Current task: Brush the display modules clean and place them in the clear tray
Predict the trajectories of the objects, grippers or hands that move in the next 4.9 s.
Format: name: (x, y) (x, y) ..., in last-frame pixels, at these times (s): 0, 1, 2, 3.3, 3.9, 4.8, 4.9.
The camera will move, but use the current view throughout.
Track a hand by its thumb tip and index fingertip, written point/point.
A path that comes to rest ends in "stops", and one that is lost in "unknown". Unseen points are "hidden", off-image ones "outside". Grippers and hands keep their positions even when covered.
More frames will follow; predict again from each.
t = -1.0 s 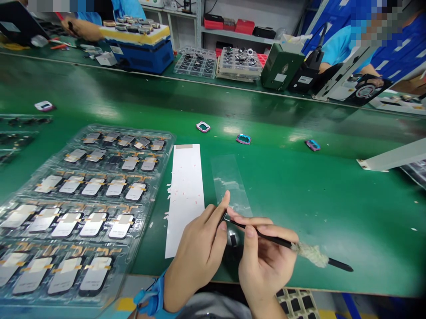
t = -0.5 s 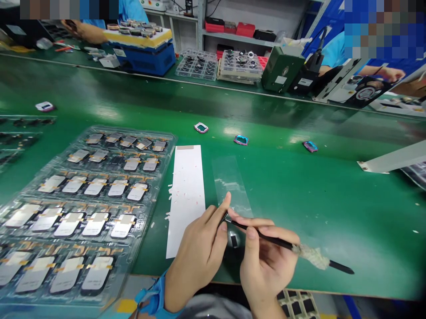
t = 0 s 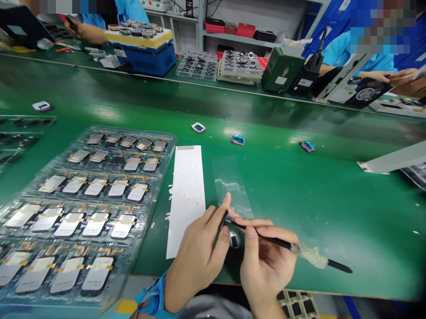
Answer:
black tweezer-like tool with cream wrap: (290, 245) (289, 245) (286, 249) (276, 227) (273, 227) (313, 251) (316, 251)
display module: (222, 222) (223, 223) (109, 157) (118, 160) stops
display module: (132, 164) (132, 164) (132, 164) (240, 242) (240, 241) (224, 227) (223, 226)
left hand: (225, 225)/(231, 195) (224, 222)/(232, 194) (119, 153)/(118, 153) (233, 261)/(242, 259) (229, 260)/(236, 259) (231, 227)/(239, 223) (231, 223)/(242, 209)
right hand: (249, 228)/(259, 234) (250, 228)/(259, 234) (250, 228)/(264, 240) (251, 230)/(254, 229) (250, 229)/(254, 229) (276, 233)/(284, 240) (274, 231)/(284, 241)

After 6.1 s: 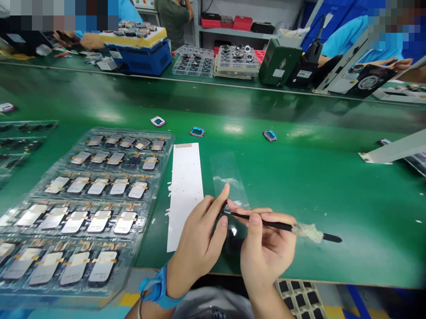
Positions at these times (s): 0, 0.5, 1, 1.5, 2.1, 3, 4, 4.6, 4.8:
black tweezer-like tool with cream wrap: (284, 227) (283, 224) (279, 221) (280, 221) (283, 227) (282, 226) (287, 240) (287, 239) (290, 237)
right hand: (255, 212)/(262, 218) (255, 211)/(262, 217) (255, 209)/(260, 214) (254, 210)/(261, 215) (252, 212)/(258, 217) (252, 213)/(258, 219) (248, 220)/(257, 228) (248, 219)/(258, 225) (253, 218)/(261, 224)

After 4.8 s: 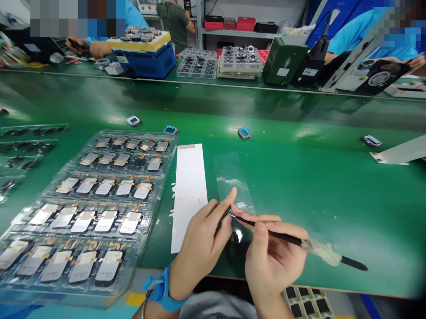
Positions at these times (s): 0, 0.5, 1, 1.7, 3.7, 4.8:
black tweezer-like tool with cream wrap: (298, 242) (296, 238) (286, 241) (290, 223) (277, 235) (219, 221)
display module: (225, 215) (124, 174) (136, 162) hidden (134, 164) (134, 164)
display module: (155, 164) (155, 164) (155, 164) (153, 180) (207, 238) (166, 213)
left hand: (230, 213)/(237, 187) (130, 181)/(130, 177) (146, 157)/(148, 152) (155, 182)/(161, 177) (212, 236)/(211, 236) (165, 218)/(168, 183)
right hand: (258, 221)/(267, 227) (260, 221)/(268, 229) (245, 224)/(253, 232) (257, 214)/(261, 214) (241, 230)/(250, 232) (182, 216)/(184, 220)

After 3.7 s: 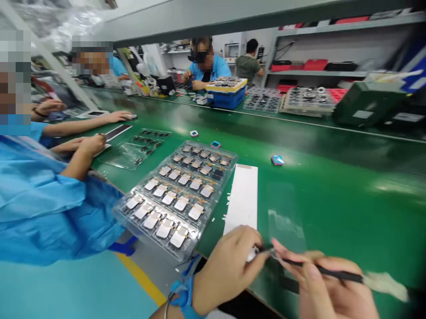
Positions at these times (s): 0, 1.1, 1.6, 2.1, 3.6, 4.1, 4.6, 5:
black tweezer-like tool with cream wrap: (349, 277) (292, 234) (293, 241) (288, 243) (244, 180) (220, 185) (217, 187) (249, 184)
display module: (255, 253) (230, 213) (230, 214) (229, 215) (215, 172) hidden hidden hidden
display module: (207, 191) (207, 191) (207, 191) (207, 191) (207, 191) (207, 191) (210, 191) (254, 212)
display module: (164, 170) (164, 170) (164, 170) (164, 170) hidden (165, 170) (167, 166) (224, 224)
left hand: (262, 252)/(262, 253) (231, 216)/(239, 191) (230, 215)/(239, 192) (228, 217)/(238, 192) (190, 158)/(189, 155) (171, 172)/(172, 168) (177, 171)/(175, 169) (218, 217)/(222, 209)
right hand: (302, 256)/(313, 263) (252, 220)/(260, 222) (251, 223)/(260, 223) (247, 222)/(253, 224) (234, 182)/(231, 184) (215, 187)/(215, 187) (213, 191)/(211, 187) (241, 192)/(244, 195)

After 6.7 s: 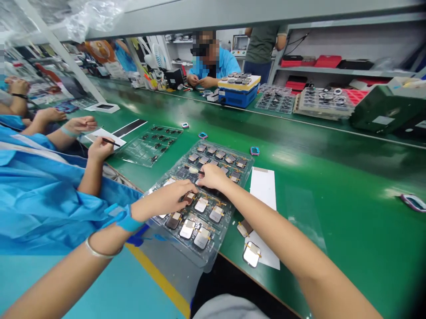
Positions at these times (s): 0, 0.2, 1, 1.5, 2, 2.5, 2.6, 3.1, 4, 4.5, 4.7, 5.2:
black tweezer-like tool with cream wrap: (200, 173) (199, 174) (273, 174) (215, 187) (207, 194) (297, 187) (297, 188) (223, 186) (260, 191) (279, 233) (280, 219) (294, 217)
display module: (203, 183) (203, 184) (267, 188) (267, 191) stops
display module: (190, 198) (189, 197) (250, 197) (250, 198) stops
display module: (202, 205) (202, 205) (202, 205) (202, 205) (204, 202) (294, 203) stops
display module: hidden hidden hidden (169, 184) (166, 185) (260, 184) (261, 182) stops
display module: (216, 214) (216, 214) (216, 214) (216, 214) (216, 214) (216, 214) (216, 214) (216, 214) (248, 203) (265, 244) stops
display module: (179, 191) (179, 191) (179, 191) (179, 191) (179, 191) (179, 191) (179, 191) (179, 191) (215, 208) (260, 211) (263, 222) (263, 222)
left hand: (189, 201)/(198, 198) (187, 202)/(196, 199) (257, 199)/(255, 198) (177, 180)/(185, 180) (171, 185)/(175, 183) (263, 182)/(263, 180) (267, 179)/(267, 176) (188, 175)/(192, 177) (220, 203)/(221, 202) (262, 214)/(266, 212) (228, 202)/(230, 203) (181, 216)/(184, 212)
right hand: (197, 179)/(200, 173) (195, 179)/(198, 173) (264, 191)/(262, 189) (215, 190)/(213, 194) (203, 198)/(204, 191) (290, 199)/(291, 198) (291, 201)/(292, 197) (218, 191)/(219, 193) (247, 205)/(250, 207) (268, 236)/(265, 233) (261, 221)/(264, 228) (205, 242)/(203, 227)

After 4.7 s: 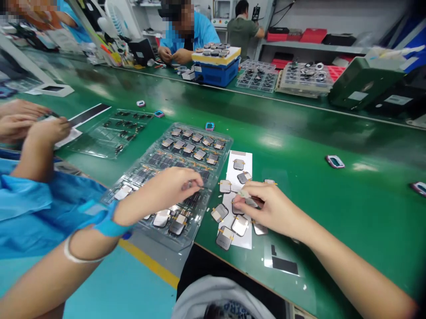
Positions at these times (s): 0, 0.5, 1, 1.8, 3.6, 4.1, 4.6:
black tweezer-like tool with cream wrap: (252, 201) (265, 198) (278, 194) (287, 184) hidden (301, 219) (276, 217)
display module: (177, 224) (177, 226) (266, 205) (279, 217) (279, 217) (279, 217) hidden
display module: (145, 210) (147, 208) (142, 208) (261, 189) stops
display module: (132, 203) (132, 203) (132, 203) (132, 203) hidden (269, 172) (266, 179)
left hand: (199, 189)/(202, 191) (147, 210)/(151, 204) (143, 208)/(150, 210) (244, 177)/(244, 172) unknown
right hand: (232, 206)/(236, 213) (176, 233)/(175, 218) (262, 202)/(266, 202) (269, 187)/(268, 191) unknown

